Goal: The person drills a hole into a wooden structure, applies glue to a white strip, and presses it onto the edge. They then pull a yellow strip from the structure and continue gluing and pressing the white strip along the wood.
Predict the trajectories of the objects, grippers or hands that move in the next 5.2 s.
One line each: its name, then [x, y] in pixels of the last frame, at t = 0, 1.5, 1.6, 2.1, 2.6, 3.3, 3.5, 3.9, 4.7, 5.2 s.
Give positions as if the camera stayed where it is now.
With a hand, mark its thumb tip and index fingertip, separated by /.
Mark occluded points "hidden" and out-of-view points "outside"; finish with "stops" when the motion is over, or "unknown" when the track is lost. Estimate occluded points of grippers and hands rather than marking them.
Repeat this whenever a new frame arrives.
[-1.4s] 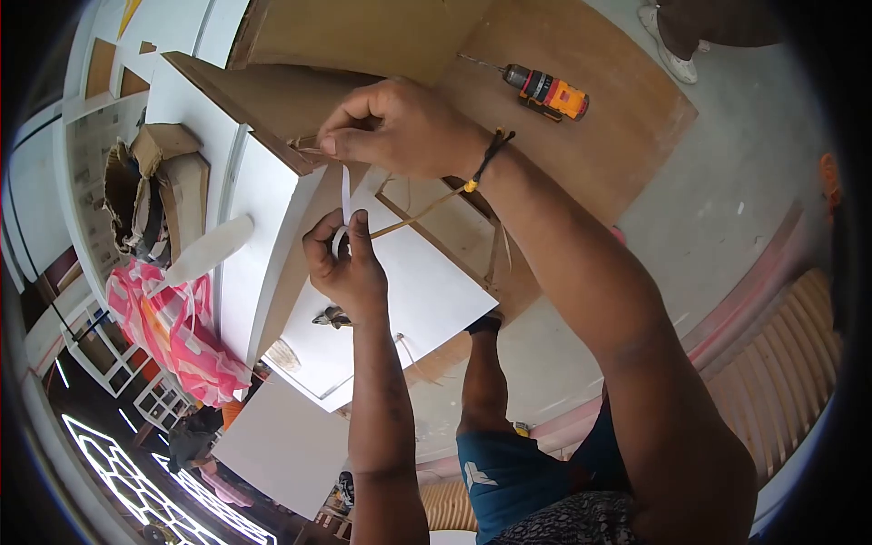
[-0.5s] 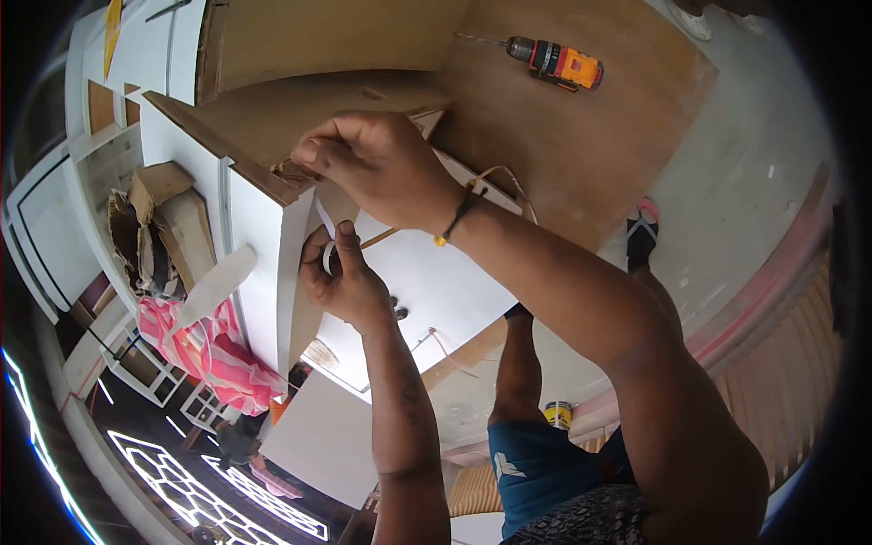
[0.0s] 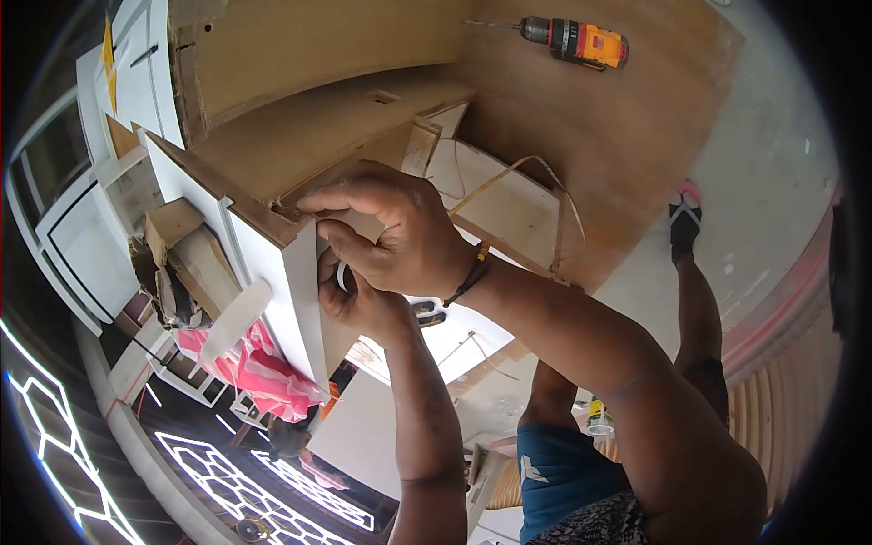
white and yellow LED strip: [342, 274] [327, 281] [324, 283] [358, 274] [362, 281] [393, 284] [389, 291] [394, 291] [382, 305] [384, 305]
left hand: [349, 244]/[341, 241] [331, 249]/[318, 241] [329, 248]/[315, 238] [324, 263]/[318, 253] [318, 265]/[312, 260] [328, 264]/[316, 269] [324, 280]/[315, 279] [320, 287]/[316, 290] [322, 302]/[319, 309] [317, 312]/[311, 313]
right hand: [327, 228]/[310, 203] [312, 242]/[290, 216] [310, 243]/[290, 216] [318, 241]/[292, 215] [326, 256]/[292, 243] [336, 276]/[290, 261] [341, 267]/[295, 256] [346, 270]/[306, 259] [343, 276]/[305, 269] [338, 294]/[306, 287]

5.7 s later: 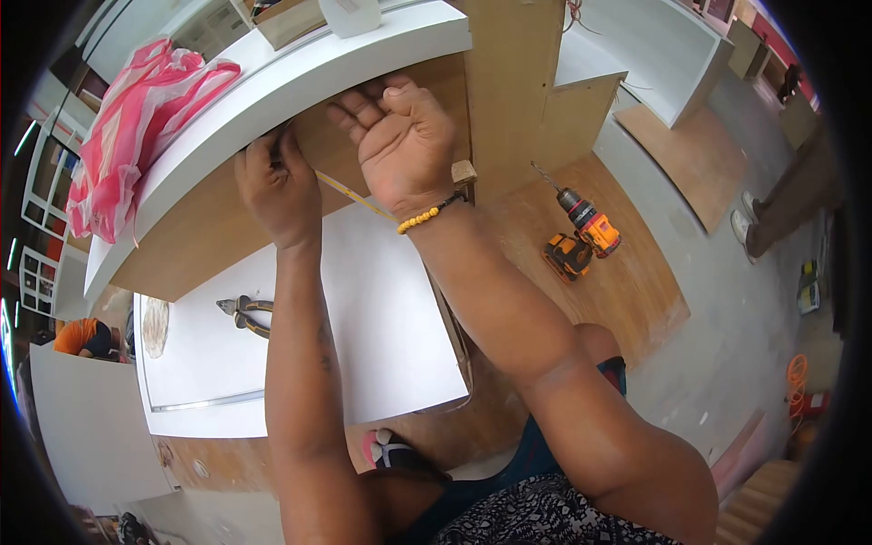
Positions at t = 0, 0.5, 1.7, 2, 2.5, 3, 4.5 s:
white and yellow LED strip: [341, 188] [335, 181] [426, 188] [405, 177] [453, 148] [441, 141] [463, 146]
left hand: [289, 131]/[284, 123] [289, 146]/[279, 143] [220, 38]/[216, 54] [242, 40]/[237, 52] unknown
right hand: [396, 87]/[382, 76] [417, 80]/[395, 66] [452, 82]/[446, 42] [454, 88]/[448, 48] [440, 103]/[447, 57] [443, 108]/[455, 59] [452, 101]/[459, 51]

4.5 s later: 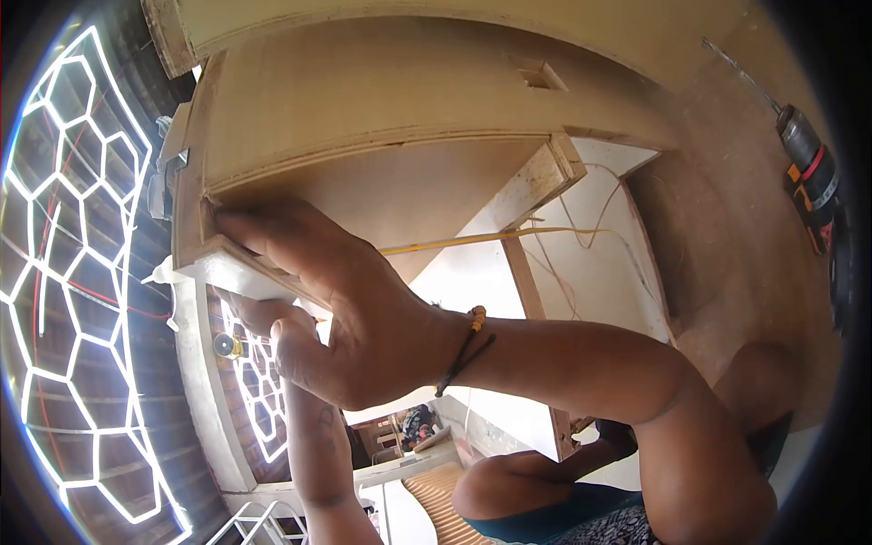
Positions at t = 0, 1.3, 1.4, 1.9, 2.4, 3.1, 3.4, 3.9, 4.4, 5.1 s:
white and yellow LED strip: [429, 245] [429, 250] [431, 252] [324, 278] [316, 262] [355, 306] [394, 349] [412, 353] [408, 391] [418, 394]
right hand: [286, 335]/[233, 222] [320, 304]/[300, 282] [324, 288]/[308, 269] [316, 273]/[308, 255] [308, 268]/[313, 249] [320, 300]/[332, 271] [362, 312]/[383, 285] [410, 363]/[433, 350] [375, 399]/[407, 362] [415, 410]/[437, 386]

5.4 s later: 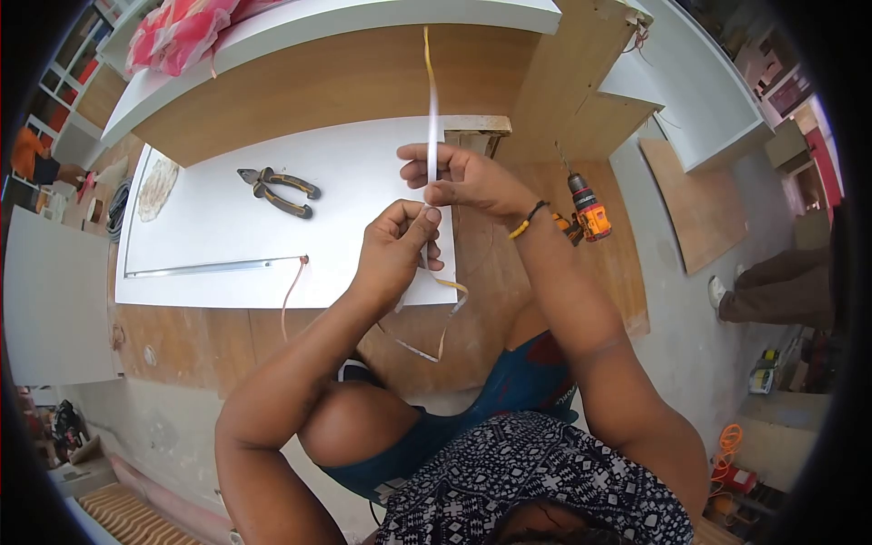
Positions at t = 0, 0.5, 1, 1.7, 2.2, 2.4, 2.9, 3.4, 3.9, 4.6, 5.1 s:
white and yellow LED strip: [432, 157] [433, 161] [429, 143] [424, 157] [424, 156] [423, 150] [415, 163] [435, 137] stops
white glue bottle: outside outside outside outside outside outside outside outside outside [497, 37] [483, 26]
left hand: [435, 212]/[434, 223] [435, 219]/[428, 229] [434, 221]/[426, 230] [431, 241]/[420, 247] [429, 242]/[417, 248] [428, 242]/[416, 245] [423, 248]/[412, 251] [435, 246]/[421, 248] [439, 246]/[425, 250] [437, 246]/[420, 250] [433, 247]/[418, 250]
right hand: [425, 188]/[402, 157] [416, 28]/[425, 39] [432, 27]/[420, 36] [441, 38]/[417, 39] [459, 38]/[438, 37] [512, 72]/[494, 59] [614, 214]/[618, 195] [491, 138]/[489, 127] outside [519, 56]/[508, 23] [510, 42]/[493, 16]

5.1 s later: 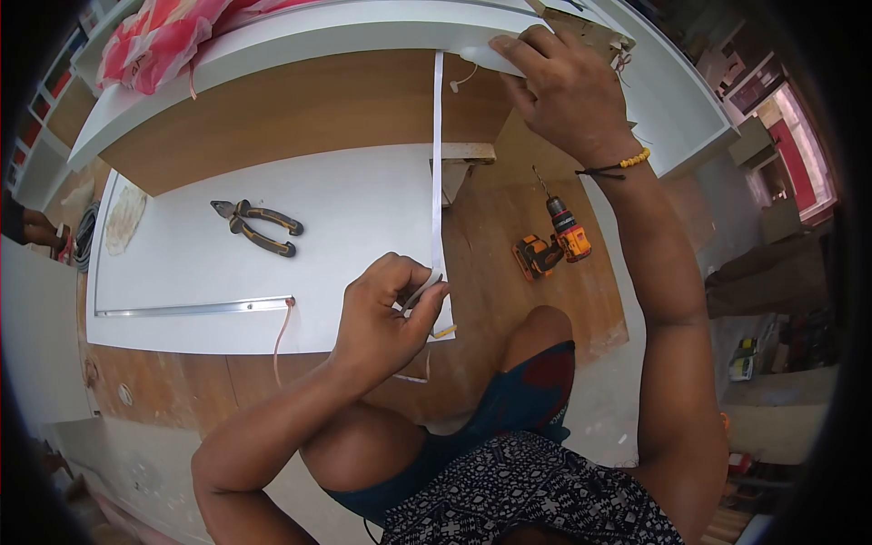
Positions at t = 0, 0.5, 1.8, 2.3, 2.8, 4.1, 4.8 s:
white and yellow LED strip: [437, 177] [439, 180] [439, 184] [442, 187] [440, 201] [433, 217] [428, 218]
white glue bottle: [493, 57] [487, 58] [488, 114] [491, 150] [488, 192] [489, 233] [484, 251]
right hand: [516, 74]/[503, 47] [516, 73]/[504, 49] [524, 125]/[492, 94] [524, 156]/[508, 136] [533, 195]/[498, 170] [530, 239]/[492, 213] [518, 253]/[501, 230]

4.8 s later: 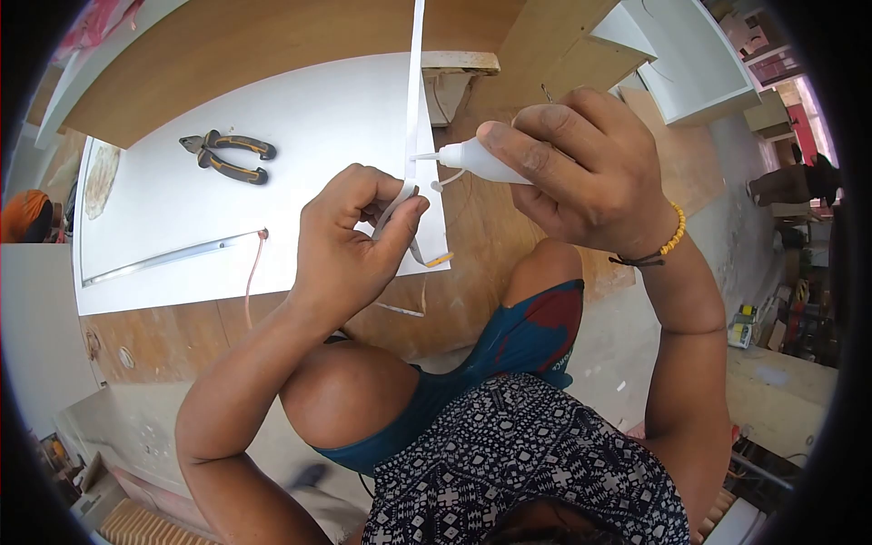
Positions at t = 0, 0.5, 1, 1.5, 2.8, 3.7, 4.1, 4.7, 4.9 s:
white and yellow LED strip: [413, 123] [269, 108] [196, 68] [171, 33] [162, 88] [159, 81] [161, 86] [173, 94] [177, 94]
white glue bottle: [484, 159] outside outside outside outside outside outside hidden hidden
left hand: [417, 206]/[403, 205] [293, 130]/[297, 138] [187, 74]/[199, 77] [172, 37]/[173, 33] [143, 47]/[140, 39] [149, 39]/[147, 46] stops
right hand: [528, 166]/[506, 133] outside outside outside outside outside outside outside outside

